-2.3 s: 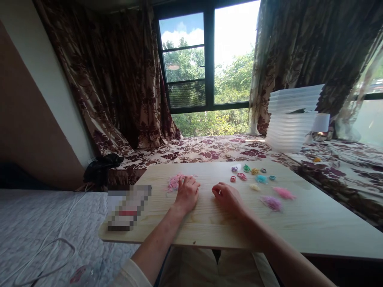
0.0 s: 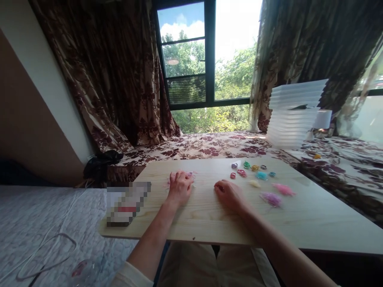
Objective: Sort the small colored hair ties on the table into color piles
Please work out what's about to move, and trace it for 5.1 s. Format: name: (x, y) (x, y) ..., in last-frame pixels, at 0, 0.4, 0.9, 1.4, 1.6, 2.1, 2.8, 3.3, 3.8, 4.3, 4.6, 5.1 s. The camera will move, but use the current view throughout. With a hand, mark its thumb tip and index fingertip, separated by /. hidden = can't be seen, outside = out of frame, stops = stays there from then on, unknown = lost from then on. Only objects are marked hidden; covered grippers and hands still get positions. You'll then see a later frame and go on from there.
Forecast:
small turquoise elastic band: hidden hidden hidden hidden hidden (210, 188) (251, 177) (256, 178) hidden hidden hidden hidden
left hand: (189, 185)/(195, 184) (194, 184)/(195, 187) (191, 183)/(192, 187) (198, 184)/(199, 188) (204, 186)/(205, 189) (208, 188)/(209, 191) (200, 185)/(203, 185) (198, 184)/(201, 185) (195, 183)/(198, 186) (198, 185)/(201, 185) (204, 188)/(205, 190) (204, 190)/(204, 192)
right hand: (217, 186)/(215, 189) (217, 186)/(215, 189) (217, 187)/(215, 189) (218, 187)/(215, 189) (217, 188)/(214, 187) (215, 187)/(212, 189) (251, 176)/(249, 179) (256, 179)/(255, 183) (259, 179)/(256, 180) (223, 187)/(219, 190) stops

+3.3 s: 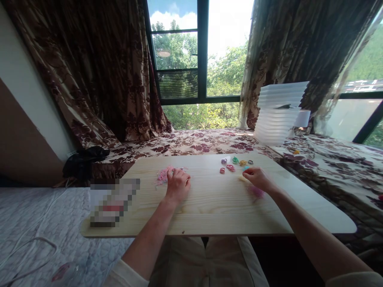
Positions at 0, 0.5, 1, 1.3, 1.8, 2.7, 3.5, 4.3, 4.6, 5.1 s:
small pink elastic band: hidden hidden hidden hidden hidden (205, 187) (276, 183) hidden hidden hidden
left hand: (188, 179)/(191, 180) (186, 178)/(188, 180) (188, 180)/(191, 179) (194, 182)/(195, 184) (194, 184)/(194, 186) (198, 183)/(199, 186) (192, 183)/(197, 183) (189, 182)/(192, 184) (172, 177)/(174, 180) (168, 177)/(170, 177)
right hand: (243, 173)/(242, 176) (246, 173)/(243, 174) (212, 181)/(209, 184) (211, 182)/(209, 184) (211, 183)/(208, 184) (207, 186)/(205, 189) (279, 182)/(276, 184) (258, 178)/(254, 176) (206, 186)/(202, 188) (199, 183)/(196, 186)

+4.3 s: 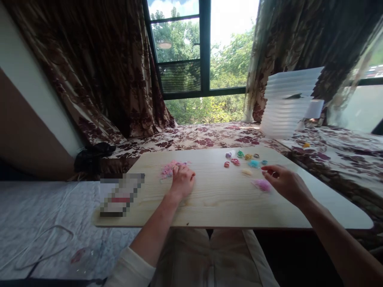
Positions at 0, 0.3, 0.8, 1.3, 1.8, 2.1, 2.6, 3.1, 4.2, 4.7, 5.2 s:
light pink hair tie: hidden hidden hidden hidden hidden hidden hidden hidden (198, 174) (201, 173) (229, 159)
left hand: (192, 176)/(195, 178) (175, 171)/(178, 174) (172, 171)/(174, 172) (183, 166)/(183, 167) (182, 168)/(182, 169) (181, 168)/(182, 169) (180, 169)/(182, 171) (181, 168)/(182, 168) (197, 171)/(196, 175) (193, 169)/(196, 170) (188, 168)/(193, 164)
right hand: (264, 172)/(260, 169) (209, 180)/(205, 182) (203, 177)/(200, 180) (203, 177)/(200, 180) (202, 177)/(200, 180) (202, 177)/(200, 180) (202, 178)/(200, 180) (202, 177)/(200, 180) (200, 174)/(199, 173) (204, 172)/(201, 175) (230, 158)/(231, 162)

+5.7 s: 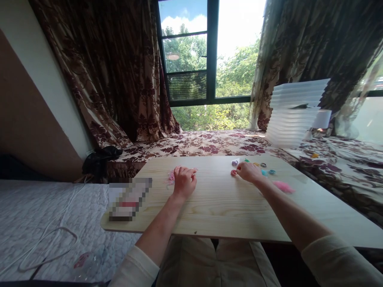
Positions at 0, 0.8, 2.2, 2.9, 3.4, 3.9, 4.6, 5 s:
left hand: (194, 174)/(197, 173) (180, 173)/(183, 172) (183, 170)/(184, 170) (186, 168)/(185, 170) (189, 169)/(190, 171) (201, 180)/(204, 181) stops
right hand: (239, 170)/(237, 172) (214, 180)/(212, 183) (214, 181)/(211, 182) (215, 180)/(212, 183) (215, 181)/(212, 183) (214, 181)/(211, 182) (209, 182)/(207, 183) (211, 180)/(210, 183)

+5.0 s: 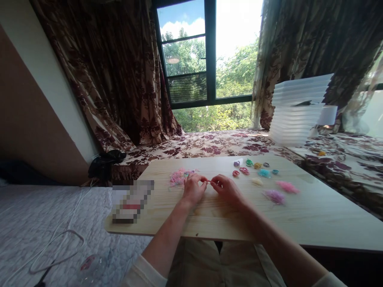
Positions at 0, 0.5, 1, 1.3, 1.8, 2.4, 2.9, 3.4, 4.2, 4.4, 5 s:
dusty red hair tie: (209, 182) (221, 168) (235, 167) (233, 170) hidden hidden hidden hidden hidden hidden hidden
left hand: (205, 181)/(207, 181) (200, 179)/(204, 178) (200, 180)/(205, 179) (201, 180)/(205, 180) (199, 180)/(202, 180) (198, 182)/(201, 182) (198, 182)/(201, 182) (198, 182)/(202, 182) (195, 164)/(196, 166) (196, 168)/(197, 169) (198, 172)/(197, 170)
right hand: (212, 181)/(212, 185) (223, 168)/(222, 171) (236, 165)/(236, 169) (236, 167)/(235, 171) (224, 170)/(221, 173) (214, 179)/(211, 181) stops

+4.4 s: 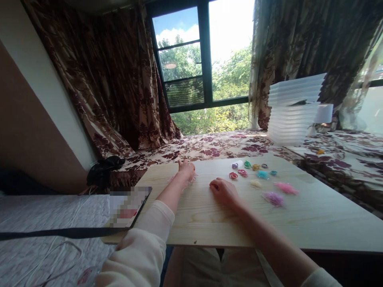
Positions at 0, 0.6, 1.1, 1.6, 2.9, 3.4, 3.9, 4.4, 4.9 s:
small pink elastic band: hidden hidden hidden hidden (207, 185) (209, 185) (269, 195) (298, 189) hidden
left hand: (194, 171)/(195, 173) (196, 175)/(195, 174) (197, 173)/(195, 173) (196, 174)/(197, 176) (201, 187)/(205, 185) (200, 188)/(205, 187) (205, 191)/(209, 190) stops
right hand: (212, 185)/(209, 187) (213, 184)/(210, 187) (212, 185)/(209, 187) (213, 185)/(210, 187) (210, 186)/(207, 186) (211, 185)/(209, 187) (271, 194)/(270, 198) (300, 188)/(298, 189) (308, 192)/(300, 191)

